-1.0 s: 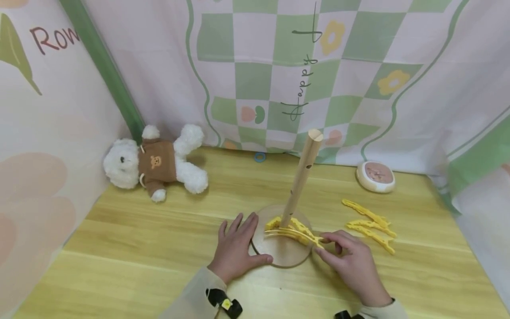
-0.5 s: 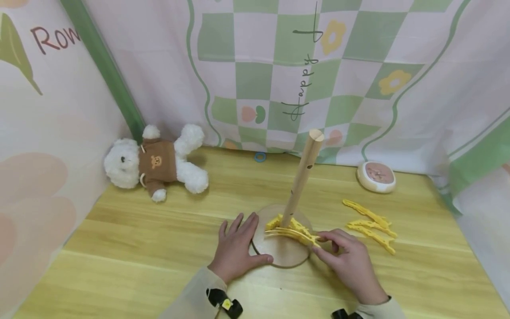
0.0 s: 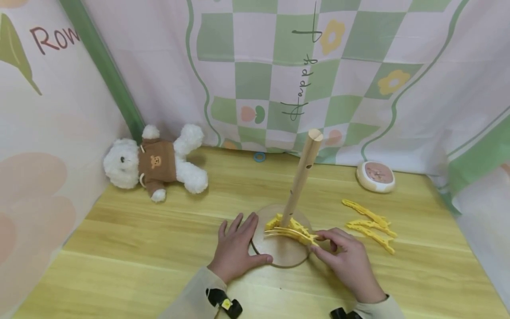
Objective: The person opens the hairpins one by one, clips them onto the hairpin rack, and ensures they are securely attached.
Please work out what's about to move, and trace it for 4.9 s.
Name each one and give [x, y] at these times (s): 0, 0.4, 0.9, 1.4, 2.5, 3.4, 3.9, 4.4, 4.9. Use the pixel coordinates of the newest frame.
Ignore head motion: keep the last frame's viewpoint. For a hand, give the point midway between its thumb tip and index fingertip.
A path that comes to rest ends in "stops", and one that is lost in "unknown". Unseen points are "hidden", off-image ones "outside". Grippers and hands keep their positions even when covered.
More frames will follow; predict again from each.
right hand: [322, 243] [323, 242] [320, 240] [319, 239] [315, 238] [312, 238] [312, 235] [322, 232] [369, 237]

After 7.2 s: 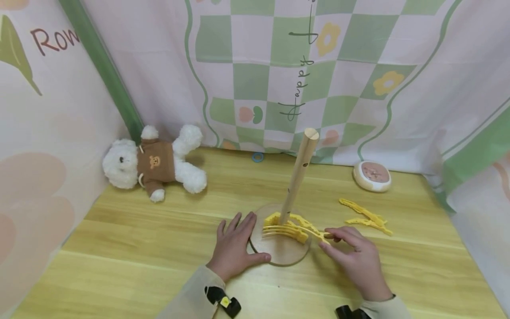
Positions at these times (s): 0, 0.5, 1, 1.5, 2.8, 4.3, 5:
yellow hair clip: [307, 227] [306, 226] [301, 225] [298, 225] [294, 224] [289, 223] [287, 222]
right hand: [333, 238] [332, 235] [328, 234] [326, 234] [323, 233] [316, 232] [314, 231]

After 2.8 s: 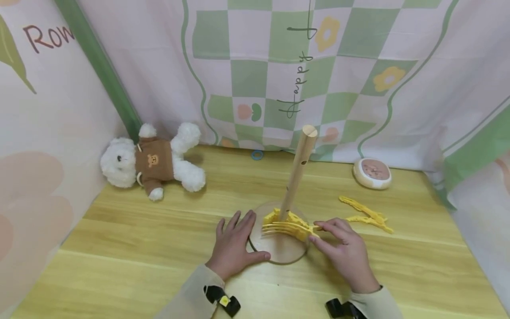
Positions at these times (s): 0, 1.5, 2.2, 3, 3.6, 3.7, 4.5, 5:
right hand: [323, 232] [315, 230] [313, 230] [313, 230] [313, 224] [313, 224] [342, 223] [365, 220]

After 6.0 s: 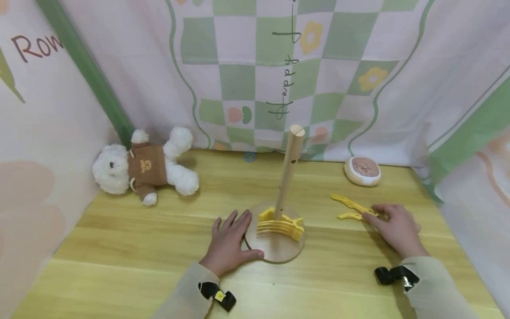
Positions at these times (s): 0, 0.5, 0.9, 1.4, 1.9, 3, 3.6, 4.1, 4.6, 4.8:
yellow hair clip: [354, 205] [355, 205] [348, 204] [329, 204] [316, 209] [301, 218] [296, 218] [292, 217] stops
right hand: [378, 210] [379, 209] [371, 208] [356, 211] [341, 217] [325, 224] [321, 224] stops

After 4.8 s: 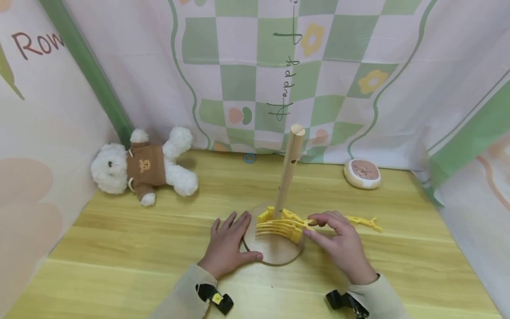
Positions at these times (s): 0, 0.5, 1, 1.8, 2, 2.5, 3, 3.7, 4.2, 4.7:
right hand: [317, 226] [315, 226] [313, 227] [312, 226] stops

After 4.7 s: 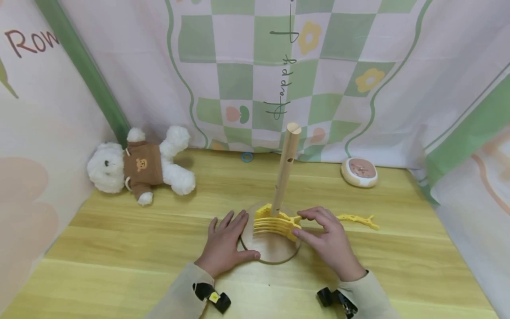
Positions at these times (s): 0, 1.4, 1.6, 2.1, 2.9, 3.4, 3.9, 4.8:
yellow hair clip: [356, 219] [354, 219] [350, 221] [336, 208] [307, 214] [300, 216] [297, 216] [292, 215]
right hand: [307, 223] [381, 221] [375, 226] [363, 217] [335, 224] [327, 226] [325, 225] [321, 224]

